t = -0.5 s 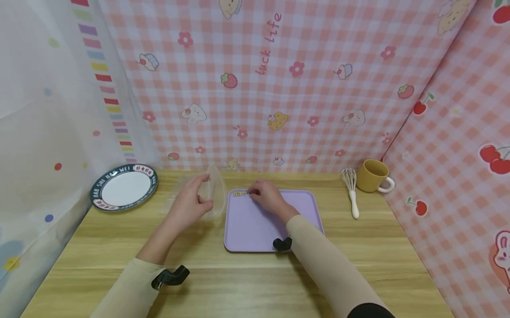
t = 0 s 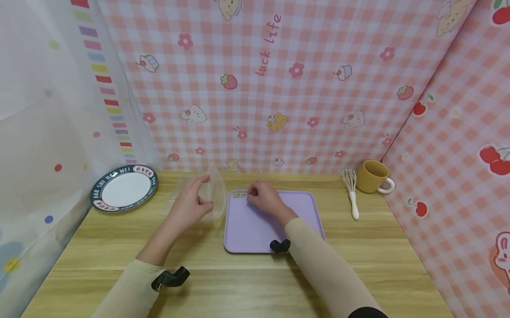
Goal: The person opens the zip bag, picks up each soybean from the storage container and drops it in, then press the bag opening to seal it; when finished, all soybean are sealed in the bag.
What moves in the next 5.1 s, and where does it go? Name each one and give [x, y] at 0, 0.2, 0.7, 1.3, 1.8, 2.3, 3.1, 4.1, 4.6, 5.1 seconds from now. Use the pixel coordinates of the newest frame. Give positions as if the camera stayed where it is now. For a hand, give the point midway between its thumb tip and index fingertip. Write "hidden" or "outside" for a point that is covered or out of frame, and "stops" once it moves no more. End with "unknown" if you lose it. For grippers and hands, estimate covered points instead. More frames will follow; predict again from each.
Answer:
soybean: [248, 193] [245, 189] [237, 185] [220, 189] hidden hidden hidden hidden hidden hidden
right hand: [248, 194] [245, 189] [237, 186] [221, 190] [219, 188] [222, 187] [245, 188] [244, 193] stops

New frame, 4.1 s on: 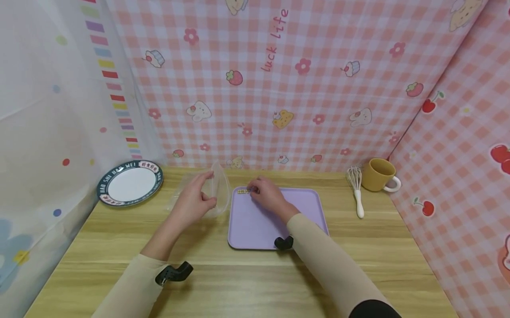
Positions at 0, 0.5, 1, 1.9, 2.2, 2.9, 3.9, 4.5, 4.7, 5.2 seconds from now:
soybean: hidden hidden [250, 191] [238, 189] [227, 189] hidden hidden hidden hidden hidden
right hand: [248, 190] [249, 191] [249, 193] [239, 189] [229, 191] [224, 188] [250, 189] [247, 190] stops

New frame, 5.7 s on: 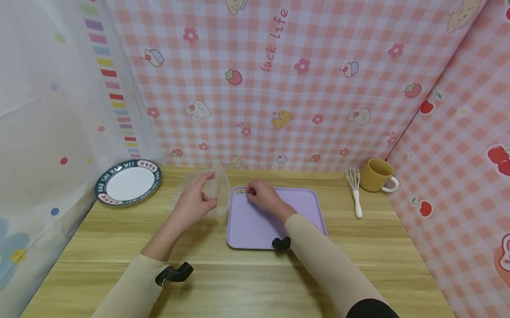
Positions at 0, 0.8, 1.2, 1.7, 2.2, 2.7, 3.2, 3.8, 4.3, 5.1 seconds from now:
soybean: [246, 192] [243, 183] [230, 180] [220, 182] hidden hidden hidden hidden hidden hidden
right hand: [246, 193] [244, 183] [230, 182] [222, 182] [222, 182] [236, 179] [246, 189] [245, 189] [245, 191] [241, 185]

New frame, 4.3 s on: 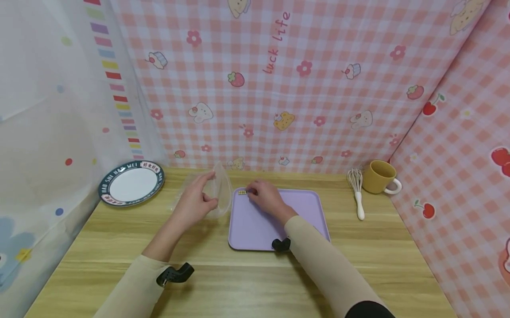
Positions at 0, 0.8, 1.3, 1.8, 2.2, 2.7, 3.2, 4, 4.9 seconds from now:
soybean: [246, 192] [243, 187] [227, 184] hidden hidden hidden hidden hidden hidden
right hand: [247, 192] [243, 187] [229, 184] [225, 185] [228, 183] [240, 183] [245, 192] stops

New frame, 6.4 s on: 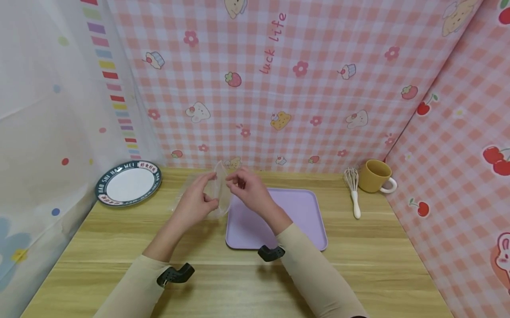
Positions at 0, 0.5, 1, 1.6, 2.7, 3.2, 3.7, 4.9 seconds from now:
soybean: hidden hidden hidden hidden [242, 192] [242, 184] [227, 187] hidden
right hand: [228, 182] [239, 181] [243, 192] [242, 191] [242, 192] [242, 184] [227, 188] [232, 185]

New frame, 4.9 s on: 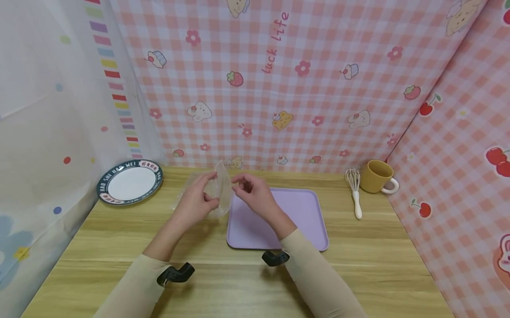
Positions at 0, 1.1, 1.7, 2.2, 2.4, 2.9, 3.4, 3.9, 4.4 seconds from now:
soybean: hidden hidden [240, 192] [242, 186] [242, 181] [226, 185] hidden hidden hidden
right hand: [233, 185] [241, 192] [241, 193] [242, 186] [241, 181] [226, 185] [224, 183] [234, 179] [242, 189]

